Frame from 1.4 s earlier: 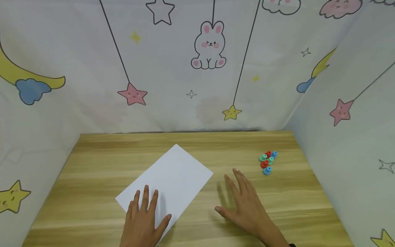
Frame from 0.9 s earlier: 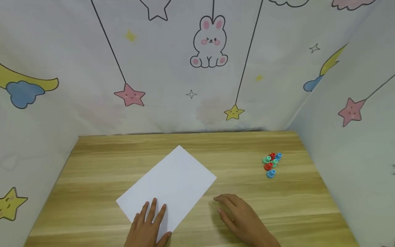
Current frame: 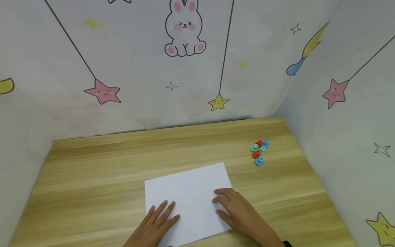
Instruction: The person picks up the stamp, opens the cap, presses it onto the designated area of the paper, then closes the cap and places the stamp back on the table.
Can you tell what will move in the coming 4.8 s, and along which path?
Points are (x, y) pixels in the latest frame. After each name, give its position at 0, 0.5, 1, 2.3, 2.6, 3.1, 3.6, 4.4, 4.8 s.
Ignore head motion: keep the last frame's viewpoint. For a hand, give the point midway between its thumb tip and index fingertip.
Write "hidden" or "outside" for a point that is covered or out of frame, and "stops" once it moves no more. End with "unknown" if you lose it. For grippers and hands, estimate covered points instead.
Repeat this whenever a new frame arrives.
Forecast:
blue stamp: (260, 161) (260, 161) (260, 160) (183, 175) (175, 176) (179, 177) (182, 178) (154, 178) (149, 183)
blue stamp cap: (258, 163) (258, 163) (258, 162) (178, 178) (170, 177) hidden hidden (114, 191) (110, 192)
left hand: (176, 228) (177, 226) (169, 221) (171, 179) (171, 175) (165, 180) (144, 178) (106, 185) (103, 185)
right hand: (211, 205) (233, 175) (256, 158) (181, 170) (175, 172) (173, 181) (183, 173) (147, 180) (144, 184)

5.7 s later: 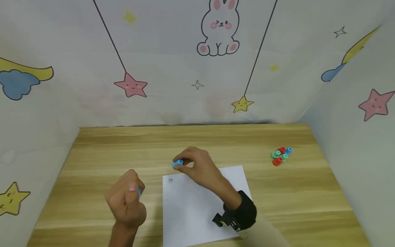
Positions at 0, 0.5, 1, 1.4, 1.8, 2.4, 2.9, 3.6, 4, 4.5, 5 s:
blue stamp: (178, 164) (201, 170) (205, 171) (207, 177) (206, 176) (203, 175) (200, 177) (139, 154) (109, 148) (102, 151) (103, 152)
blue stamp cap: (139, 191) (172, 176) (194, 171) (196, 175) (195, 176) (195, 178) (203, 177) (142, 155) (111, 149) (105, 153) hidden
left hand: (133, 188) (171, 175) (191, 170) (195, 176) (195, 176) (192, 177) (189, 174) (133, 154) (106, 147) (99, 149) (102, 147)
right hand: (170, 166) (196, 169) (201, 171) (201, 175) (200, 176) (202, 166) (196, 166) (197, 163) stops

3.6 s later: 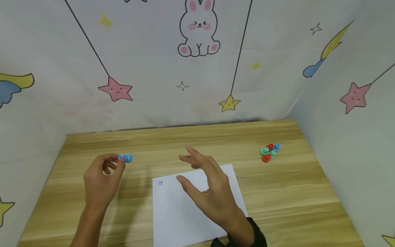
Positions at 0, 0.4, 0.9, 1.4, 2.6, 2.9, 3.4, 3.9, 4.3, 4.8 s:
blue stamp: (125, 158) (95, 153) (89, 157) stops
blue stamp cap: (129, 158) (99, 154) (93, 158) hidden (93, 158) stops
red stamp: (267, 158) (267, 158) (267, 158) (267, 158) (267, 158) (267, 158) (267, 158) (264, 158) (266, 159) (236, 149)
red stamp cap: (265, 159) (265, 159) (265, 159) (265, 159) (265, 159) (265, 159) (265, 159) (262, 159) (263, 160) (231, 150)
left hand: (119, 157) (93, 152) (86, 155) (89, 153) (173, 170) (168, 171) (166, 174) (162, 170) (161, 172) (158, 173)
right hand: (180, 163) (179, 164) (180, 165) (182, 164) (191, 160) (215, 145) (263, 149) (260, 154) (261, 155) (236, 147)

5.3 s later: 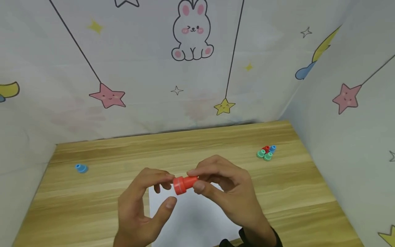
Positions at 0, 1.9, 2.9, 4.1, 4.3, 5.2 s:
red stamp: (186, 183) hidden (174, 178) hidden hidden (153, 177)
red stamp cap: (178, 186) hidden (119, 211) (99, 221) (99, 220) (89, 224)

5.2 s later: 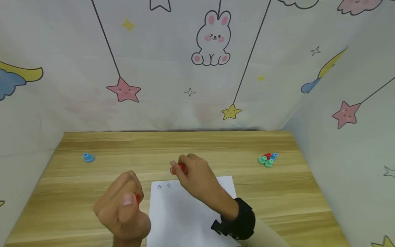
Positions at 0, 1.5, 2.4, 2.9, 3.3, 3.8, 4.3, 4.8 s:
red stamp: (180, 168) (204, 170) (209, 183) (206, 170) (202, 166) (200, 167) (194, 167) (128, 153)
red stamp cap: (138, 200) (198, 171) (201, 185) (198, 174) (197, 170) (201, 171) (198, 170) (131, 156)
left hand: (129, 195) (189, 172) (197, 190) (194, 173) (193, 169) (191, 167) (184, 164) (122, 152)
right hand: (172, 168) (198, 169) (200, 182) (201, 169) (199, 166) (196, 165) (194, 165) (207, 161)

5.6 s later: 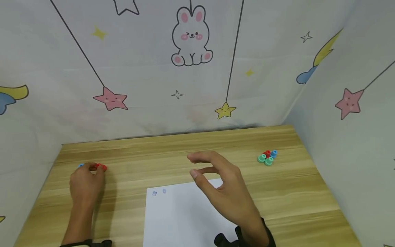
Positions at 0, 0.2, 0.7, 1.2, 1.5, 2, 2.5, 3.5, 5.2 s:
white sheet of paper: (191, 220) (191, 220) (191, 220) (194, 219) (193, 217) (190, 200) (188, 198) stops
mint green stamp: (269, 161) (269, 161) (269, 161) (269, 161) (269, 161) (269, 161) (270, 160) (230, 149) (165, 182)
left hand: (98, 165) (97, 164) (152, 180) (183, 223) (180, 220) (178, 202) (177, 198) (164, 173) (159, 181)
right hand: (188, 165) (189, 165) (192, 163) (230, 144) (250, 147) (264, 156) (265, 157) (229, 149) (178, 176)

